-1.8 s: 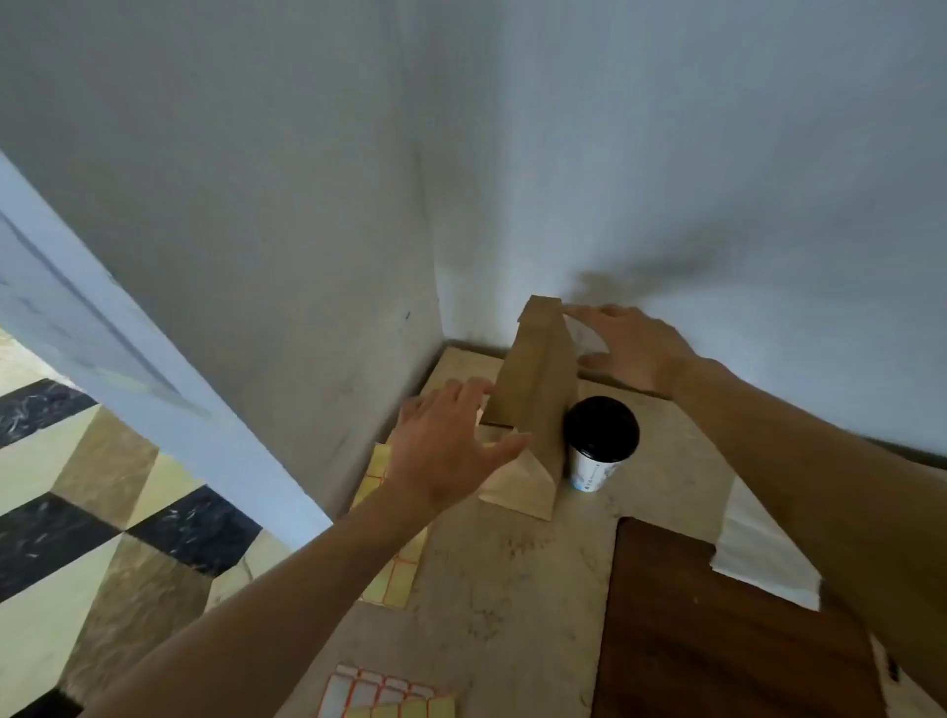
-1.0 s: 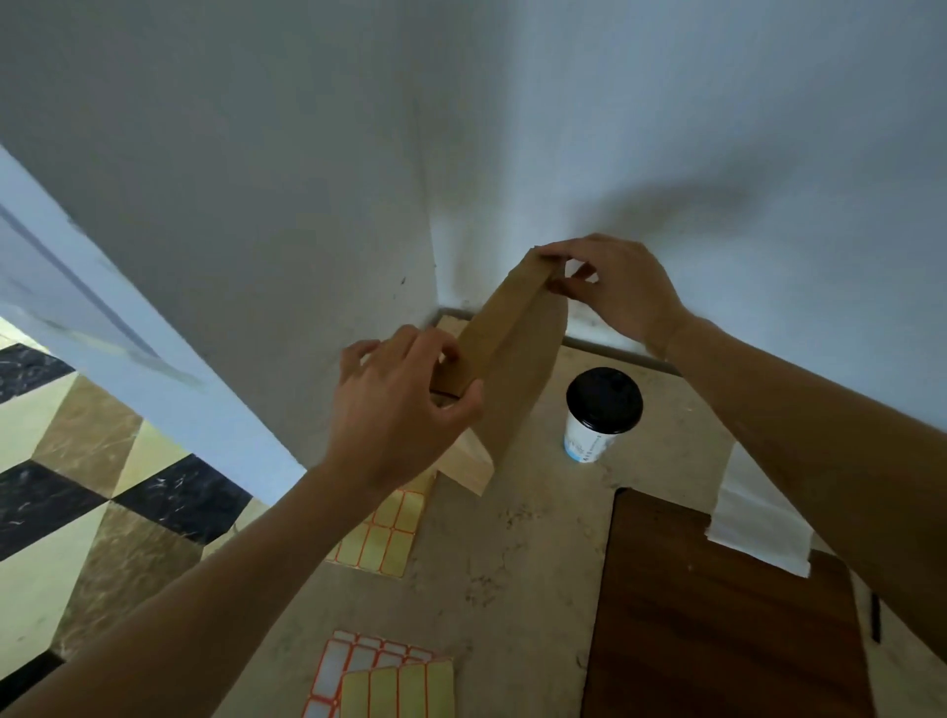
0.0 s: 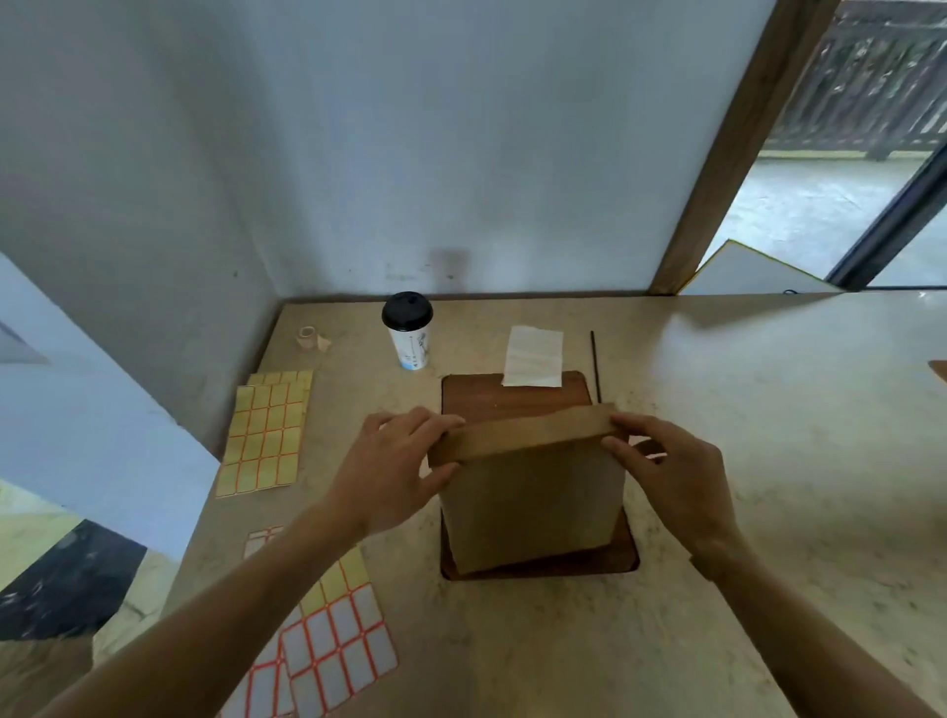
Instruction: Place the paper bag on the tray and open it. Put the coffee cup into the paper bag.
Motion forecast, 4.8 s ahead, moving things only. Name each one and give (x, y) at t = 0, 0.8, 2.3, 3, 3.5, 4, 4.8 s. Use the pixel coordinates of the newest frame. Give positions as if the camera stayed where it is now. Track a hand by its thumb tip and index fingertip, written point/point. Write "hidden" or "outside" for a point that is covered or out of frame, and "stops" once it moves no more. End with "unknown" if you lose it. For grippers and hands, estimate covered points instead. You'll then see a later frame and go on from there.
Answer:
brown paper bag: (533, 489) (548, 507) (544, 519) (543, 528) (533, 505) (541, 486) (545, 479)
left hand: (458, 464)/(462, 420) (469, 482)/(480, 432) (496, 554)/(510, 448) (495, 545)/(510, 468) (483, 534)/(492, 446) (489, 533)/(503, 429) (479, 485)/(499, 423)
right hand: (609, 445)/(612, 411) (608, 495)/(602, 451) (556, 593)/(510, 461) (558, 594)/(501, 456) (560, 549)/(501, 450) (498, 375)/(482, 363) (420, 349)/(391, 293)

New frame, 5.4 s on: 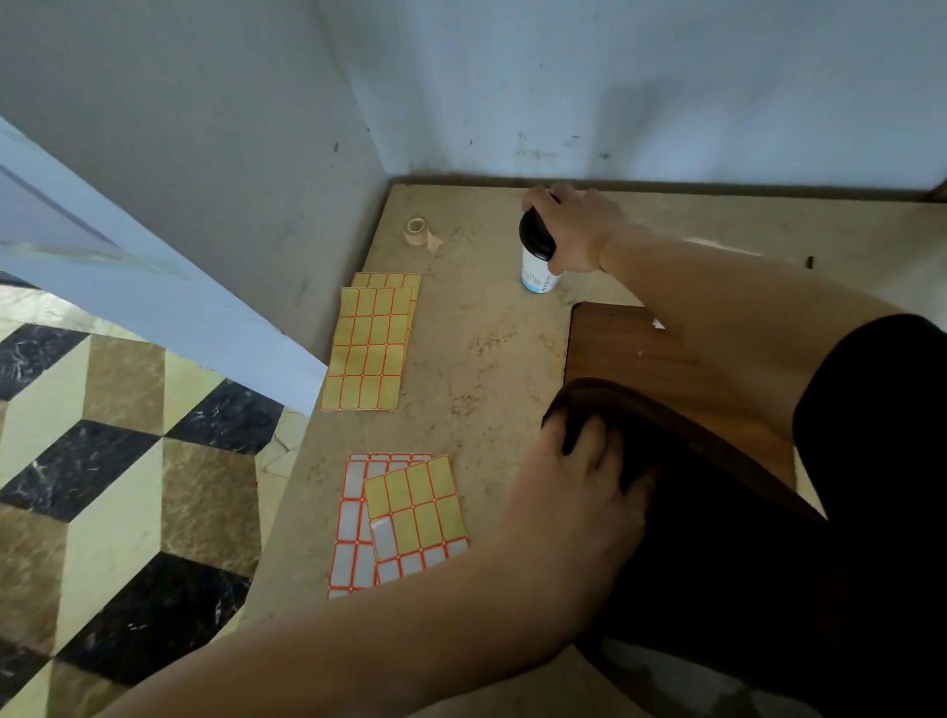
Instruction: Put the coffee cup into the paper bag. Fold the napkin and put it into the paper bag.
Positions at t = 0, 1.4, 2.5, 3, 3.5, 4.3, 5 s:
brown paper bag: (710, 548) (662, 531) (651, 452) (651, 448) (654, 509) (639, 520) (639, 520)
white coffee cup with black lid: (539, 255) (693, 610) hidden hidden hidden hidden hidden
white paper napkin: (720, 307) (720, 307) (720, 307) (720, 307) (720, 307) (720, 307) (707, 290)
left hand: (620, 512)/(669, 433) (610, 553)/(641, 446) (609, 606)/(657, 439) (610, 605)/(649, 437) (611, 610)/(663, 446) (682, 319)/(684, 301) (666, 281)/(667, 275)
right hand: (562, 269)/(535, 216) (691, 669)/(680, 507) (571, 574)/(565, 483) (573, 583)/(569, 478) (724, 667)/(703, 488) (849, 331)/(841, 305) (737, 301)/(742, 284)

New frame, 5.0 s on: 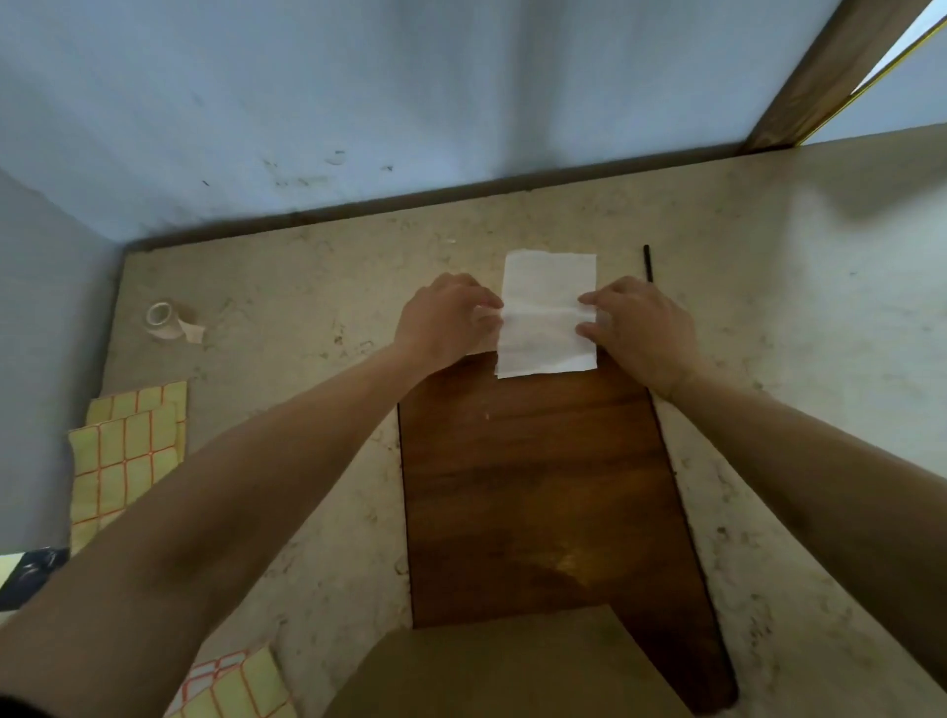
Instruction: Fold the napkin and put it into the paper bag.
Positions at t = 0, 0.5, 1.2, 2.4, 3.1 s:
white paper napkin: (546, 312) (547, 312) (563, 341) hidden hidden
left hand: (497, 314)/(497, 303) (504, 301)/(504, 298) (458, 262)/(461, 264) unknown
right hand: (580, 321)/(583, 296) (584, 308)/(586, 307) (655, 266)/(650, 272) unknown

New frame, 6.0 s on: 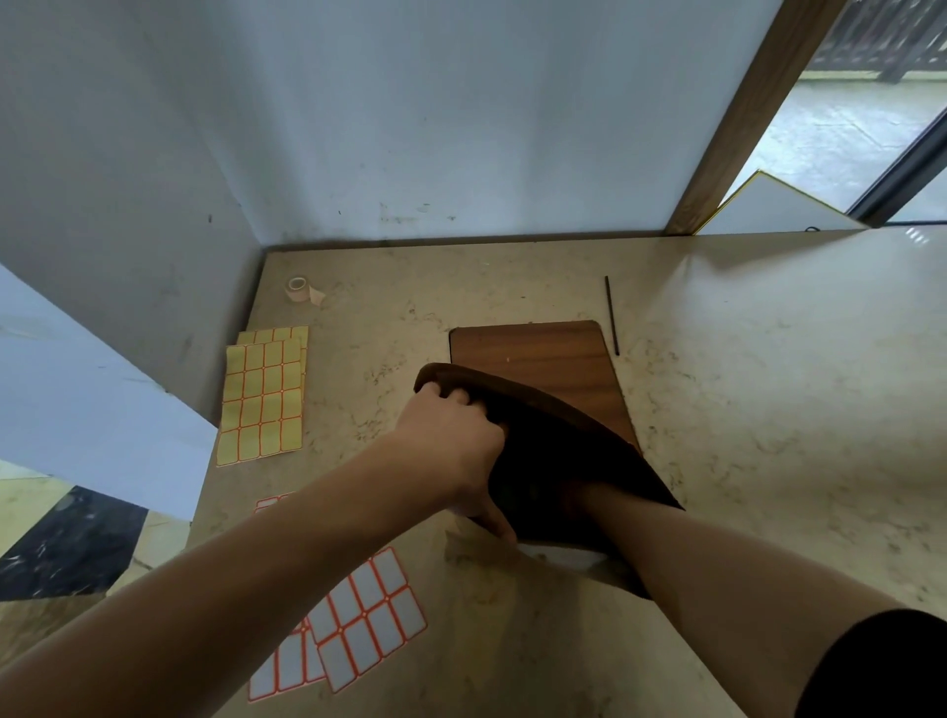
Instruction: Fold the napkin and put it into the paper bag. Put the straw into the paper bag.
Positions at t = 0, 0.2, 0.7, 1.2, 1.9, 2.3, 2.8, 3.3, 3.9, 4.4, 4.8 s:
thin black straw: (611, 315) (611, 315) (611, 315) (611, 315) (611, 315) (614, 313) (607, 323) (580, 267) (598, 260) (608, 317) (554, 348)
left hand: (516, 534)/(500, 429) (518, 532)/(510, 426) (513, 526)/(530, 401) (529, 483)/(562, 377) (580, 314)/(591, 307) (605, 308)/(617, 306) (600, 311)/(603, 312) (544, 258)/(549, 254) (554, 326)/(553, 315) (606, 290)/(612, 287) (528, 469)/(524, 427)
right hand: (540, 503)/(547, 470) (561, 511)/(551, 481) (601, 505)/(570, 405) (628, 477)/(589, 384) (657, 322)/(661, 328) (613, 331)/(626, 340) (627, 330)/(626, 336) (628, 278)/(627, 274) (641, 221)/(626, 199) (599, 301)/(578, 271) (567, 394)/(546, 380)

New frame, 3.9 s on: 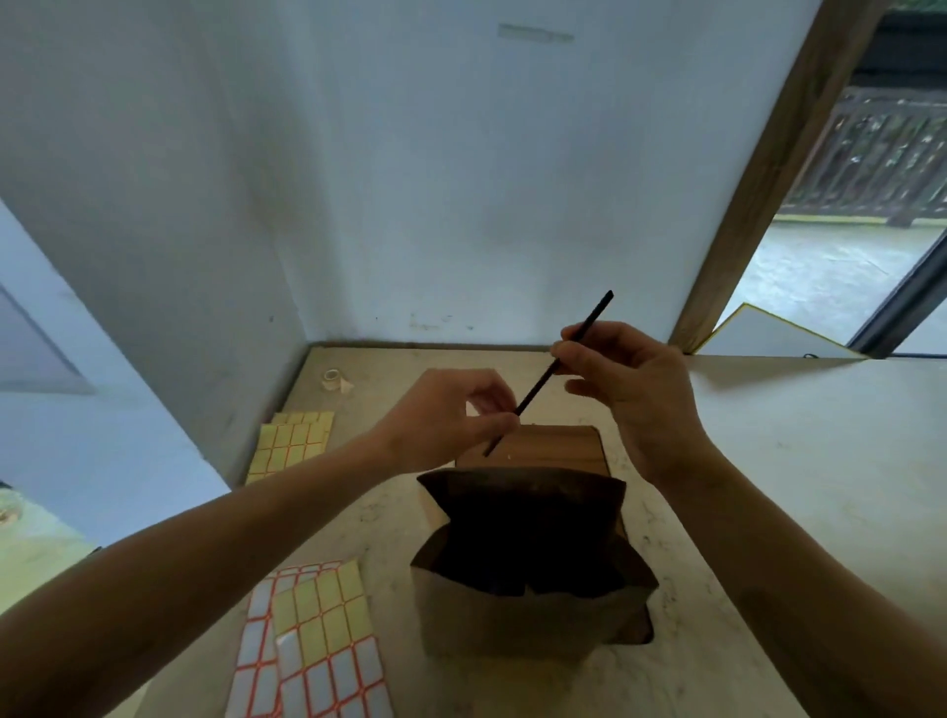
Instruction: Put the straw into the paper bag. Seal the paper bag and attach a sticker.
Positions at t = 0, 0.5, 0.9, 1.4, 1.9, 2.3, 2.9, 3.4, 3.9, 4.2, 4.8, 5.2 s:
brown paper bag: (528, 570) (528, 570) (529, 571) (532, 565) (533, 560) (530, 566) (526, 560) (526, 560) (516, 566) (518, 571) (517, 582) (508, 589)
thin black straw: (549, 373) (554, 417) (514, 440) hidden hidden hidden hidden hidden hidden hidden hidden hidden
left hand: (518, 422)/(518, 413) (545, 396)/(552, 394) (495, 549)/(497, 512) (474, 607)/(485, 514) (480, 603)/(481, 509) (483, 611)/(490, 513) (481, 607)/(496, 508) (475, 577)/(508, 491) (452, 591)/(455, 515) (455, 576)/(439, 529) (458, 532)/(464, 520) (459, 521)/(463, 528)
right hand: (568, 348)/(563, 332) (549, 405)/(534, 380) (521, 478)/(507, 466) (521, 522)/(512, 524) (535, 530)/(536, 545) (522, 529)/(522, 527) (524, 529)/(520, 538) (542, 526)/(527, 501) (568, 610)/(545, 511) (577, 564)/(574, 530) (577, 526)/(558, 503) (545, 565)/(538, 540)

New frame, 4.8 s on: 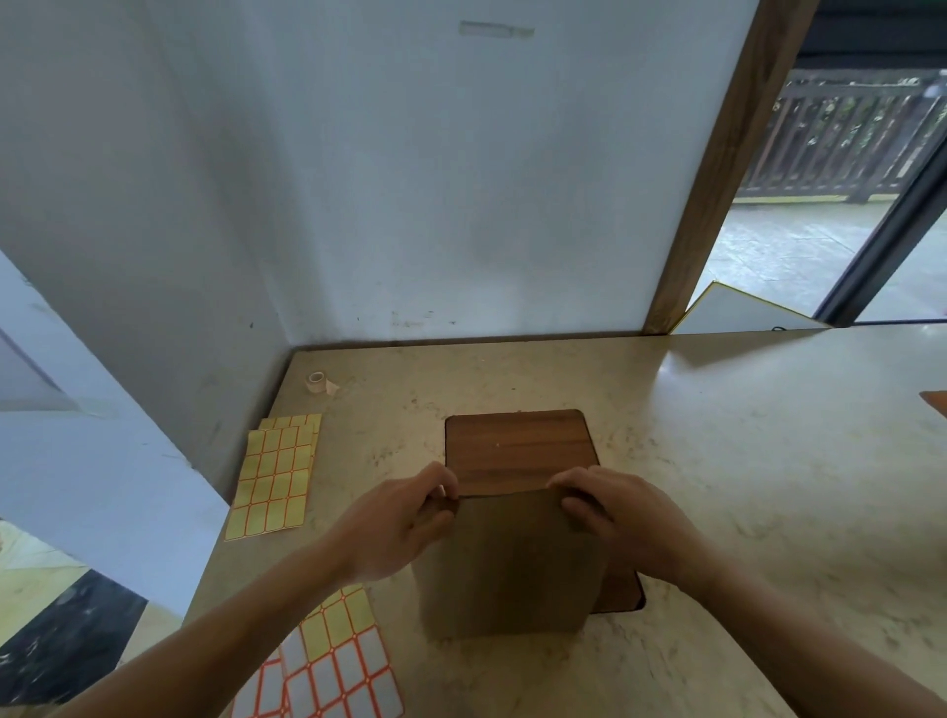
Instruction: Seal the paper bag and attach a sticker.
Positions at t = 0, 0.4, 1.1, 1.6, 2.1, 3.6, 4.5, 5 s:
brown paper bag: (511, 560) (503, 569) (513, 571) (511, 570) (512, 564) (551, 504) stops
partly used white and yellow sticker sheet: (340, 659) (340, 659) (340, 659) (340, 659) (340, 659) (340, 659) (320, 672) (332, 630)
left hand: (450, 514)/(455, 502) (450, 504)/(455, 512) (516, 532)/(500, 532) (444, 530)/(443, 536) (425, 519)/(430, 510) (251, 628)/(254, 610) (296, 659)/(280, 616) (305, 636)/(296, 604)
right hand: (563, 498)/(544, 479) (535, 538)/(528, 516) (532, 527)/(521, 518) (571, 524)/(553, 519) (592, 519)/(594, 513) (361, 607)/(365, 593) (327, 647)/(348, 605) (336, 611)/(331, 588)

